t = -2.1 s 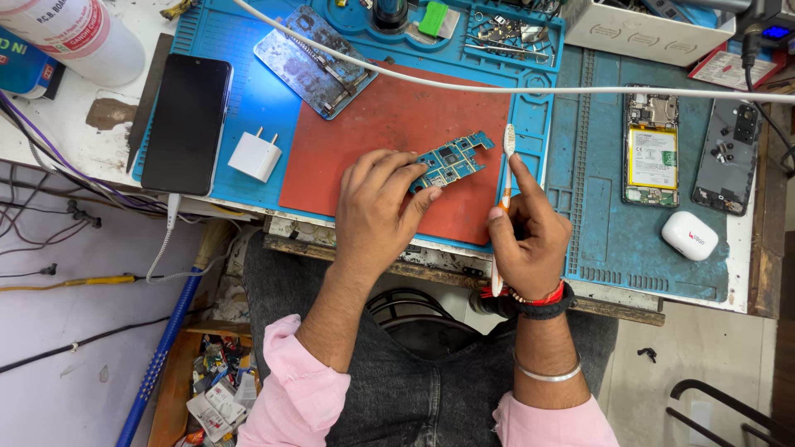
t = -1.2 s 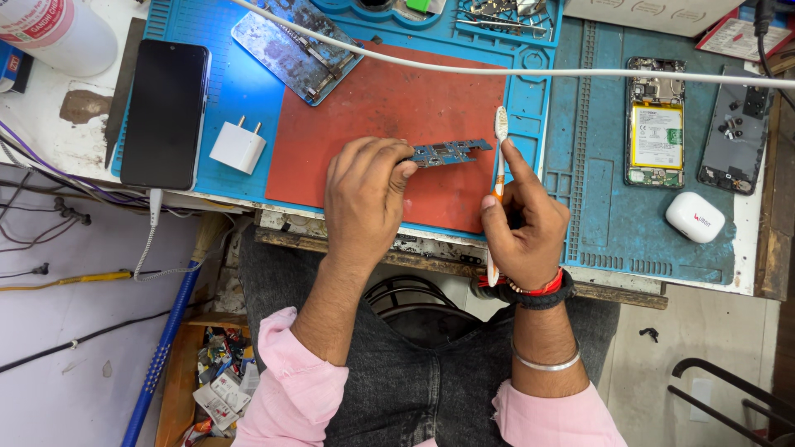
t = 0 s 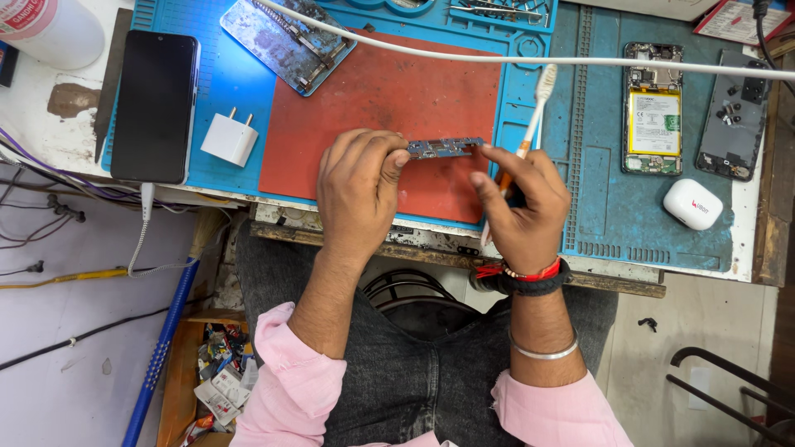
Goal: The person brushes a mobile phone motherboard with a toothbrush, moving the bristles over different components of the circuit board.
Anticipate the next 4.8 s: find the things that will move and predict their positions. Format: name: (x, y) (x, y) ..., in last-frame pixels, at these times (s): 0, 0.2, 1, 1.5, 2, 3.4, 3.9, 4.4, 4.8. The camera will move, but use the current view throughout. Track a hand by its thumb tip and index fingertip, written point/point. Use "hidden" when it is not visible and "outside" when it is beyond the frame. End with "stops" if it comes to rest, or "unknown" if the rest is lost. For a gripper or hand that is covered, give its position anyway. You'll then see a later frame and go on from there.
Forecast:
orange and white toothbrush: (519, 155) (501, 153) (501, 150) (501, 147) (500, 150) (492, 191) (477, 202) (474, 203) (461, 208)
left hand: (411, 153)/(399, 149) (415, 157)/(404, 151) (434, 178)/(420, 157) (435, 172)/(422, 155) (433, 168)/(421, 155) (434, 188)/(413, 125) (422, 174)/(400, 120) (409, 178)/(420, 155) (405, 176)/(418, 152)
right hand: (473, 174)/(488, 149) (456, 175)/(472, 149) (476, 160)/(478, 141) (478, 158)/(480, 140) (464, 156)/(480, 138) (490, 202)/(499, 155) (481, 221)/(481, 195) (496, 244)/(489, 198) (466, 282)/(456, 230)

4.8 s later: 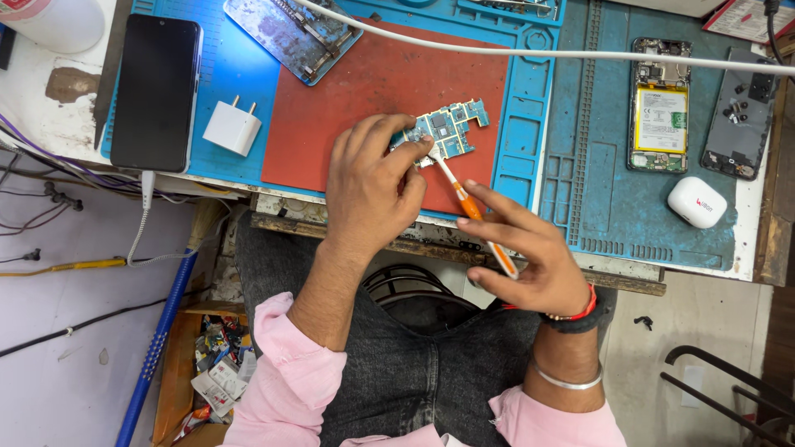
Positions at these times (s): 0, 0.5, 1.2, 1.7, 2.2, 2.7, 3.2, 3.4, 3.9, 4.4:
orange and white toothbrush: (467, 201) (460, 211) (457, 191) (471, 199) (482, 200) (483, 202) (476, 188) (483, 193) (475, 202) (476, 195)
left hand: (412, 168)/(425, 144) (411, 165)/(422, 148) (414, 172)/(403, 104) (415, 169)/(408, 110) (416, 167)/(410, 113) (409, 170)/(416, 141) (427, 174)/(421, 154) (426, 173)/(420, 155) (421, 172)/(416, 143) (421, 174)/(417, 141)
right hand: (471, 276)/(463, 223) (451, 246)/(450, 222) (435, 220)/(445, 194) (453, 212)/(454, 195) (456, 210)/(454, 174) (455, 202)/(457, 179) (457, 191)/(457, 180) (462, 187)/(460, 172) (447, 196)/(439, 167) (442, 204)/(441, 167)

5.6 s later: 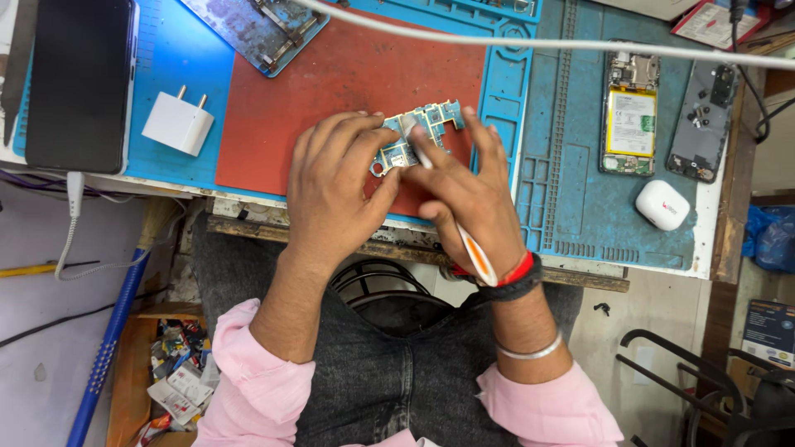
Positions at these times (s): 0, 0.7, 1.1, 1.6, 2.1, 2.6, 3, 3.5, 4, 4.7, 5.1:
blue phone motherboard: (416, 135) (415, 141) (410, 144) (410, 147) (412, 147) (413, 146) (416, 152) stops
orange and white toothbrush: (447, 199) (478, 197) (472, 199) (473, 199) (472, 200) (479, 204) (482, 203) (485, 202) (489, 201) (489, 200) (486, 194)
left hand: (395, 171)/(390, 133) (398, 178)/(394, 137) (399, 183)/(405, 117) (396, 185)/(407, 145) (399, 184)/(418, 149) (402, 186)/(416, 137) (403, 188)/(404, 135) (403, 188)/(390, 172) (403, 189)/(384, 185) (402, 188)/(378, 192) (415, 188)/(378, 180)
right hand: (414, 205)/(407, 168) (458, 200)/(446, 177) (437, 187)/(448, 172) (441, 186)/(447, 173) (441, 189)/(447, 175) (458, 185)/(456, 164) (460, 185)/(460, 164) (463, 181)/(466, 163) (465, 177)/(471, 161) stops

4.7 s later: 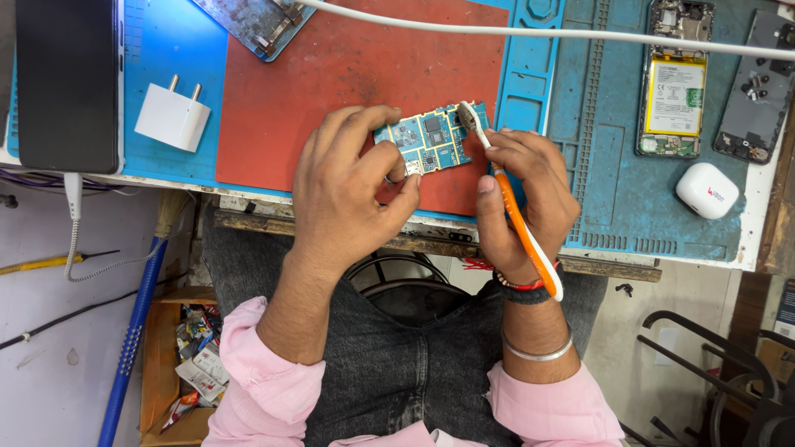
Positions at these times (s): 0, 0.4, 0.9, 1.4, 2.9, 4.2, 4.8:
blue phone motherboard: (431, 139) (432, 136) (430, 138) (431, 143) (431, 138) (428, 142) (428, 159)
orange and white toothbrush: (507, 195) (504, 189) (502, 179) (509, 174) (507, 180) (495, 198) (507, 238)
left hand: (412, 179)/(387, 185) (426, 179)/(386, 170) (426, 175)/(393, 171) (428, 174)/(403, 169) (427, 166)/(392, 171) (423, 175)/(394, 168) (414, 195)/(376, 196)
right hand: (482, 170)/(490, 152) (478, 166)/(490, 148) (477, 156)/(493, 150) (483, 161)/(502, 159) (488, 170)/(500, 176) (468, 195)/(472, 179) (477, 221)/(473, 209)

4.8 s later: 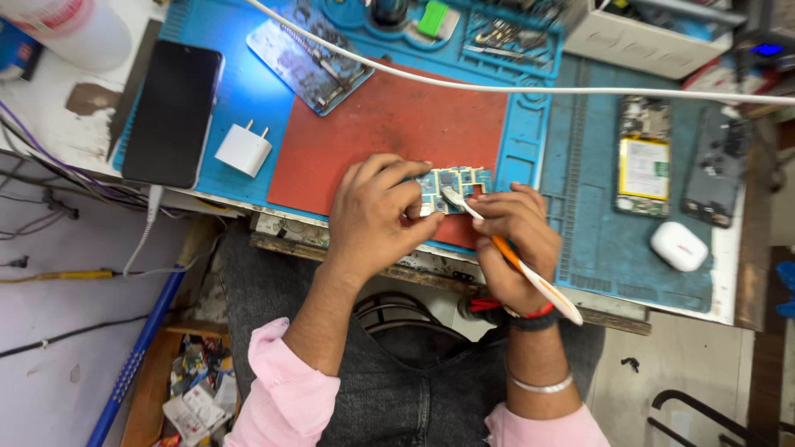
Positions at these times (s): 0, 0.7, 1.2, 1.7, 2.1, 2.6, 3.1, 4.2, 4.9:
blue phone motherboard: (447, 190) (431, 212) (468, 200) (480, 197) (480, 193) (480, 191) (479, 182) stops
orange and white toothbrush: (507, 252) (495, 255) (551, 248) (506, 270) (509, 265) (595, 224) (547, 157) stops
left hand: (435, 217)/(407, 216) (428, 236)/(413, 185) (465, 228)/(449, 179) (482, 232)/(462, 178) (482, 228)/(458, 174) (474, 226)/(462, 168) (475, 214)/(465, 161) stops
right hand: (484, 239)/(481, 228) (469, 228)/(468, 218) (552, 240)/(543, 188) (509, 263)/(507, 254) (512, 255)/(508, 246) (575, 232)/(582, 215) (498, 199)/(524, 144) (490, 182)/(498, 157) (490, 179)/(496, 155)

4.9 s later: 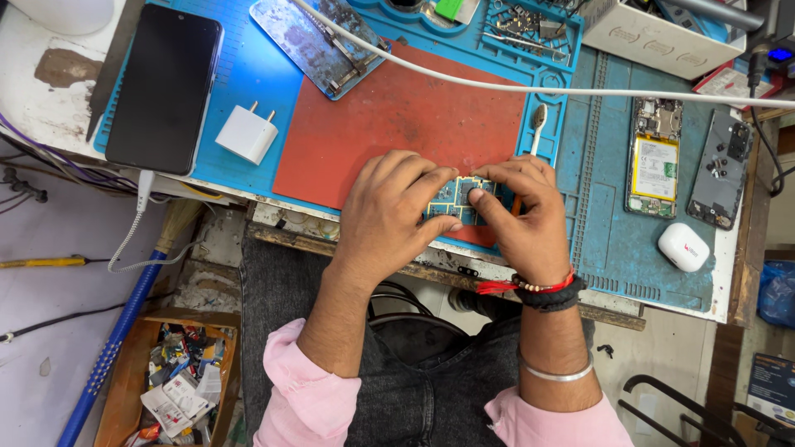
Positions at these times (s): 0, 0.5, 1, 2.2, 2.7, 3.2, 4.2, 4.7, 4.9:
orange and white toothbrush: (524, 180) (524, 180) (524, 180) (589, 207) (654, 221) (572, 238) (528, 239) (519, 239) (532, 249)
right hand: (471, 197)/(477, 176) (467, 200)/(480, 178) (544, 195)/(552, 177) (629, 237)/(658, 233) (600, 210)/(609, 206) (570, 282)/(544, 215) (530, 242)/(505, 206) (523, 249)/(504, 217) (531, 251)/(508, 213)

